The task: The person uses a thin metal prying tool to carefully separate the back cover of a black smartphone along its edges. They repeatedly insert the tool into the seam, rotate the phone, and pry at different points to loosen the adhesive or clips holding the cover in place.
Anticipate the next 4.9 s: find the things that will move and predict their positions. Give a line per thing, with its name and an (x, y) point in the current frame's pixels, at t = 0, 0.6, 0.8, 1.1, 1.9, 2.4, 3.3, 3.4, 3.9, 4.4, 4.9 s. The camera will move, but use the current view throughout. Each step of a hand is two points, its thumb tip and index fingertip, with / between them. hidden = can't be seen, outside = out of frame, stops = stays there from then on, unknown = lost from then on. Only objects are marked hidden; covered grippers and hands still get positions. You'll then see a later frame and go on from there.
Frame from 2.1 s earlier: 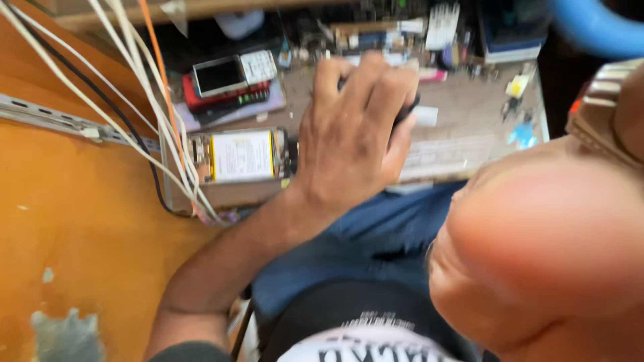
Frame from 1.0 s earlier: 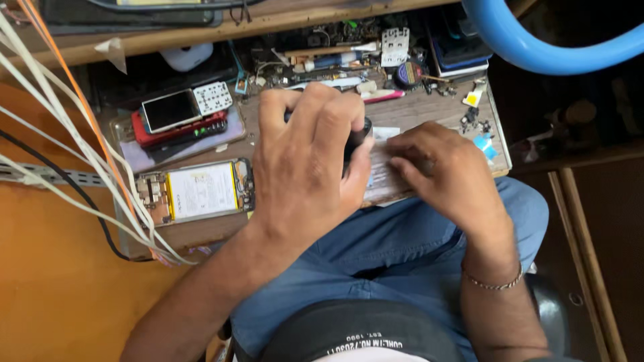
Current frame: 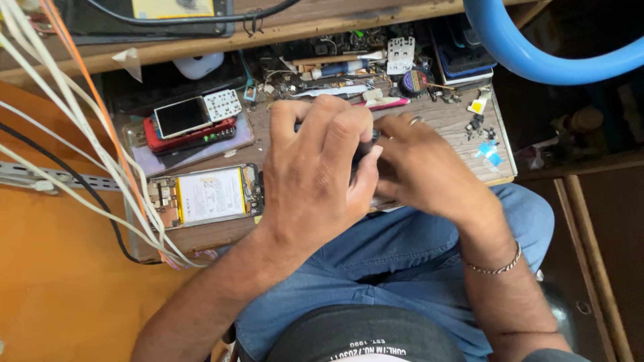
black smartphone: (360, 153) (327, 158) (329, 155) (320, 153) (314, 171) (338, 159) (349, 161) (349, 160) (352, 161) (338, 161) (340, 185)
thin black prying sheet with gold lettering: hidden (363, 170) (363, 170) (363, 170) (366, 168) (565, 41) (533, 108) (537, 101) (492, 130) (521, 91) (471, 125)
left hand: (372, 151)/(367, 123) (355, 144)/(339, 122) (350, 144)/(333, 125) (346, 144)/(325, 122) (349, 157)/(322, 134) (358, 155)/(343, 130) (360, 159)/(354, 133) (362, 160)/(354, 134) (363, 162)/(357, 138) (354, 163)/(336, 132) (360, 181)/(351, 144)
right hand: (373, 179)/(374, 145) (362, 196)/(358, 153) (361, 198)/(357, 154) (362, 197)/(351, 144) (379, 179)/(378, 136) (432, 136)/(450, 116) (394, 143)/(410, 127) (392, 148)/(401, 127) (381, 154)/(387, 132) (375, 155)/(380, 137) (370, 176)/(383, 158)

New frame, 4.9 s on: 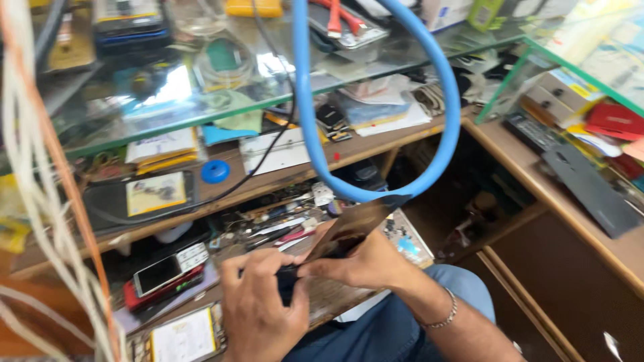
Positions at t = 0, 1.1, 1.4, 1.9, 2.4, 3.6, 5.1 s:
thin black prying sheet with gold lettering: (352, 226) (370, 213) (354, 212) (334, 221) (363, 236) (353, 224) (370, 264)

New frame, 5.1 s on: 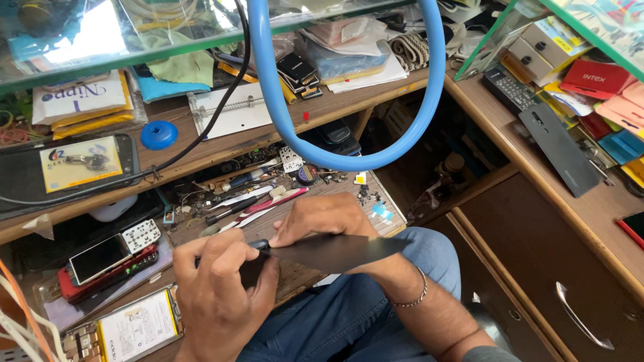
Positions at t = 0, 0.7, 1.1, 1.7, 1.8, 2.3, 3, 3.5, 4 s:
black smartphone: (252, 265) (253, 261) (251, 261) (255, 259) (254, 260) (258, 253) (267, 237) (273, 240) (275, 242)
thin black prying sheet with gold lettering: (340, 251) (327, 206) (322, 209) (318, 227) (326, 227) (337, 205) (362, 208) (370, 215) (366, 221)
left hand: (270, 255)/(246, 249) (272, 253)/(249, 240) (264, 258)/(250, 240) (267, 258)/(248, 241) (267, 257)/(248, 242) (270, 249)/(251, 233) (271, 243)/(258, 230) (269, 249)/(264, 238) (270, 250)/(265, 239)
right hand: (281, 258)/(278, 244) (277, 254)/(288, 243) (280, 255)/(294, 240) (288, 249)/(287, 241) (286, 250)/(285, 241) (282, 240)/(287, 228) (290, 239)/(288, 228) (296, 243)/(292, 233) (291, 237)/(294, 224)

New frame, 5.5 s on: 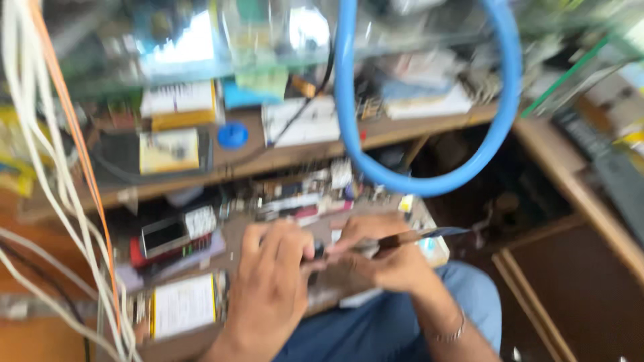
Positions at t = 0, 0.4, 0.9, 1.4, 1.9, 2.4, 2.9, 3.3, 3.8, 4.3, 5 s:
black smartphone: (314, 257) (312, 258) (309, 264) (307, 273) (315, 271) (315, 247) (316, 249) (317, 249) (316, 249) stops
thin black prying sheet with gold lettering: (402, 239) (391, 242) (381, 236) (372, 257) (399, 253) (397, 208) (399, 239) (394, 216) (386, 193) (398, 208) (409, 238)
left hand: (304, 259)/(307, 248) (302, 266)/(303, 252) (307, 271)/(301, 256) (324, 273)/(302, 258) (328, 261)/(309, 253) (313, 253)/(311, 231) (313, 258)/(312, 233) (310, 254)/(312, 236) (311, 255)/(312, 236) (312, 256)/(311, 234) (315, 255)/(301, 232)
right hand: (334, 254)/(335, 249) (333, 264)/(338, 257) (328, 272)/(332, 257) (329, 271)/(330, 260) (332, 266)/(332, 256) (337, 246)/(336, 235) (335, 254)/(334, 242) (337, 252)/(336, 241) (332, 255)/(339, 239) (332, 253)/(336, 239) (337, 253)/(339, 245)

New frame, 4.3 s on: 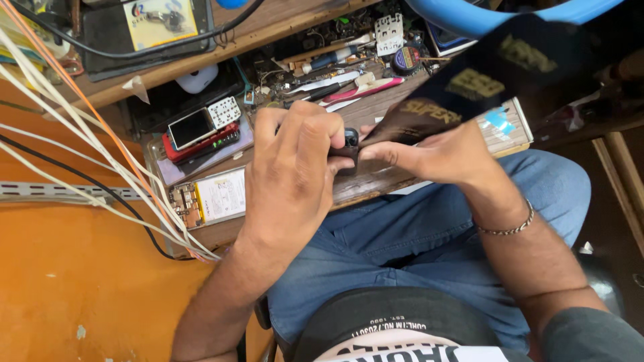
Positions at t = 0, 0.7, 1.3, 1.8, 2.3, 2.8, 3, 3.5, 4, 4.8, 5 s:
black smartphone: (345, 148) (341, 149) (311, 140) (328, 146) (331, 145) (322, 150) (330, 155) (338, 158) (327, 162) (334, 160) (335, 164)
thin black prying sheet with gold lettering: (473, 88) (483, 133) (448, 125) (451, 109) (452, 149) (428, 214) (439, 196) (453, 163) (479, 199) (480, 204) (451, 182)
left hand: (342, 160)/(337, 132) (347, 157)/(325, 128) (330, 149)/(282, 114) (339, 155)/(301, 122) (340, 157)/(313, 126) (329, 163)/(308, 135) (335, 166)/(314, 140) (342, 171)/(327, 139) (354, 154)/(299, 155) (359, 161)/(306, 149) (358, 165)/(311, 149)
right hand: (370, 153)/(375, 136) (377, 153)/(380, 144) (360, 158)/(366, 141) (355, 153)/(361, 132) (359, 156)/(358, 141) (356, 168)/(351, 154) (352, 164)/(358, 147) (362, 164)/(369, 146) (351, 166)/(362, 153) (354, 166)/(356, 159) (359, 167)/(362, 157)

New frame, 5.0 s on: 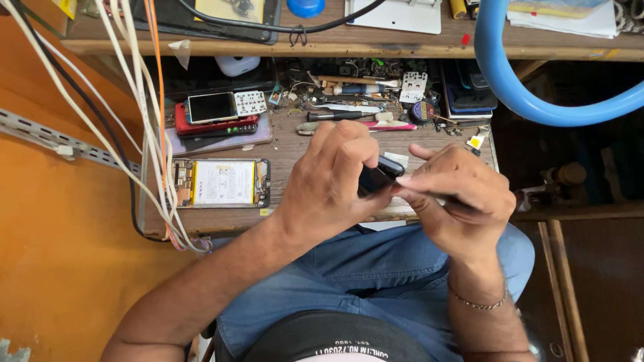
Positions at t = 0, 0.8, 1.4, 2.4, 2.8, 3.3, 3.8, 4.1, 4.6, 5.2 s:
black smartphone: (377, 175) (381, 175) (376, 173) (375, 172) (364, 165) (378, 162) (381, 166) (382, 165) (382, 156) (368, 154)
thin black prying sheet with gold lettering: (483, 214) (507, 261) (503, 191) (504, 188) (517, 186) (519, 162) (503, 180) (506, 183) (518, 89) (511, 140)
left hand: (391, 182)/(369, 154) (398, 182)/(375, 150) (397, 180)/(369, 141) (396, 177)/(372, 144) (393, 187)/(340, 121) (393, 183)/(357, 125) (391, 185)/(365, 127) (391, 185)/(365, 122) (390, 183)/(356, 108) (384, 176)/(367, 116)
right hand: (397, 184)/(407, 175) (401, 170)/(413, 167) (392, 166)/(406, 156) (382, 166)/(403, 159) (393, 165)/(411, 167) (392, 156)/(408, 141) (388, 151)/(401, 133) (384, 147)/(398, 130) (396, 128)/(425, 107) (402, 163)/(425, 138)

